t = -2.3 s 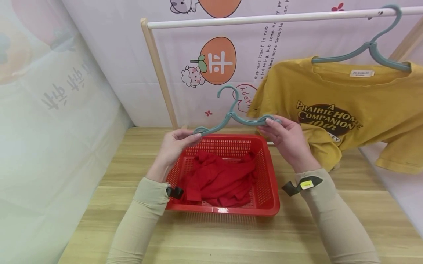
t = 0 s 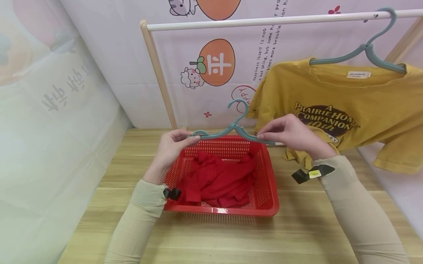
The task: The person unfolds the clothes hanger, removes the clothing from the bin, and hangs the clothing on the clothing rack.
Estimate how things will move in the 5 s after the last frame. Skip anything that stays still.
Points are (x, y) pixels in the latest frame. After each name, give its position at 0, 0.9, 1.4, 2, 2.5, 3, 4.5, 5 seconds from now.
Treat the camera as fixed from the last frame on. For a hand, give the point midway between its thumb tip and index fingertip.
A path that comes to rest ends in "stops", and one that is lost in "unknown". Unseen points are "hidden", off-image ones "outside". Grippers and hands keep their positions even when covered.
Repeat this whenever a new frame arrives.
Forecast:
teal folding clothes hanger: (234, 126) (222, 120) (218, 107) (219, 101) (215, 104) (218, 108) (221, 121) (224, 119)
left hand: (202, 137) (191, 133) (193, 130) (195, 128) (190, 128) (191, 131) (202, 134) (194, 127)
right hand: (263, 137) (282, 123) (286, 110) (285, 110) (301, 107) (288, 107) (274, 134) (276, 132)

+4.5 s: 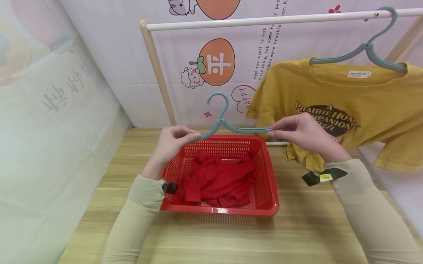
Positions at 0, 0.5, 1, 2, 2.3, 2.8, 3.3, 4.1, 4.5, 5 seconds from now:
teal folding clothes hanger: (221, 121) (223, 119) (235, 106) (240, 97) (240, 97) (250, 107) (264, 121) (283, 117) (283, 118) (280, 119)
left hand: (202, 134) (194, 127) (179, 127) (175, 123) (177, 123) (184, 126) (199, 131) (211, 132) (217, 143) (215, 156)
right hand: (274, 134) (276, 132) (286, 127) (291, 122) (293, 121) (283, 123) (269, 121) (287, 115) stops

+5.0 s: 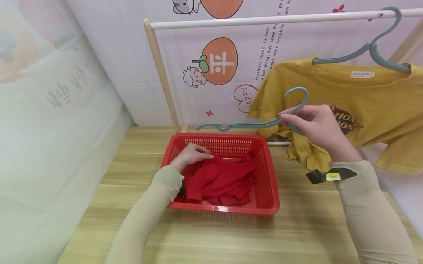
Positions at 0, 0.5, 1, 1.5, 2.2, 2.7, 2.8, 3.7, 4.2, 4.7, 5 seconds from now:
teal folding clothes hanger: (282, 119) (281, 121) (288, 122) (296, 123) (297, 124) (291, 125) (290, 126) (275, 127) (269, 127) (254, 131) (250, 131)
red T-shirt: (221, 180) (221, 179) (221, 176) (220, 170) (219, 167) (219, 168) (219, 168) (219, 168) (221, 168) (224, 168) (225, 168)
left hand: (216, 155) (216, 160) (216, 149) (211, 139) (208, 132) (211, 135) (211, 135) (223, 133) (226, 131) (237, 131) (243, 131)
right hand: (287, 117) (286, 118) (293, 120) (300, 120) (301, 121) (296, 123) (294, 123) (278, 125) (273, 125) (258, 130) (255, 129)

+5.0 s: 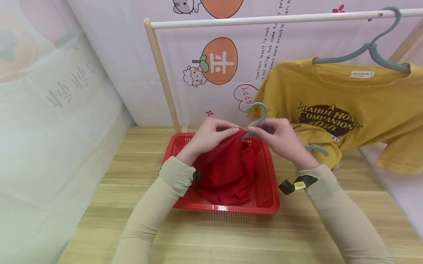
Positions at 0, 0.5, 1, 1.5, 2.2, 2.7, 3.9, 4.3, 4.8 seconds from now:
teal folding clothes hanger: (251, 131) (252, 128) (245, 124) (230, 110) (228, 112) (216, 119) (212, 120) (214, 119) (224, 120)
red T-shirt: (225, 166) (225, 167) (222, 165) (218, 161) stops
left hand: (243, 130) (242, 136) (240, 132) (225, 121) (225, 122) (215, 128) (209, 129) (212, 129) (219, 129)
right hand: (255, 129) (256, 126) (255, 124) (252, 139) (251, 142) (277, 137) (288, 131) (277, 127) (251, 122)

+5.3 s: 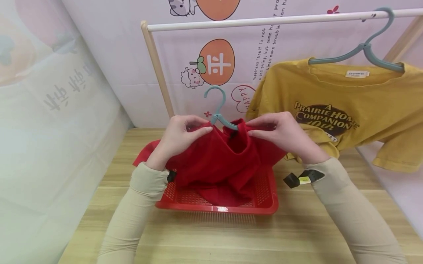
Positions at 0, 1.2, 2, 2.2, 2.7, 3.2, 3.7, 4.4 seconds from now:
teal folding clothes hanger: (217, 116) (222, 113) (260, 89) (260, 91) (246, 99) (234, 99) (208, 88) (232, 94)
red T-shirt: (217, 161) (221, 158) (231, 147) (231, 147) (228, 153) (228, 153) (224, 149) (230, 153)
left hand: (215, 127) (208, 126) (154, 109) (150, 111) (194, 118) (196, 123) (175, 118) (192, 117)
right hand: (251, 130) (260, 134) (293, 119) (295, 120) (282, 123) (292, 122) (325, 121) (299, 119)

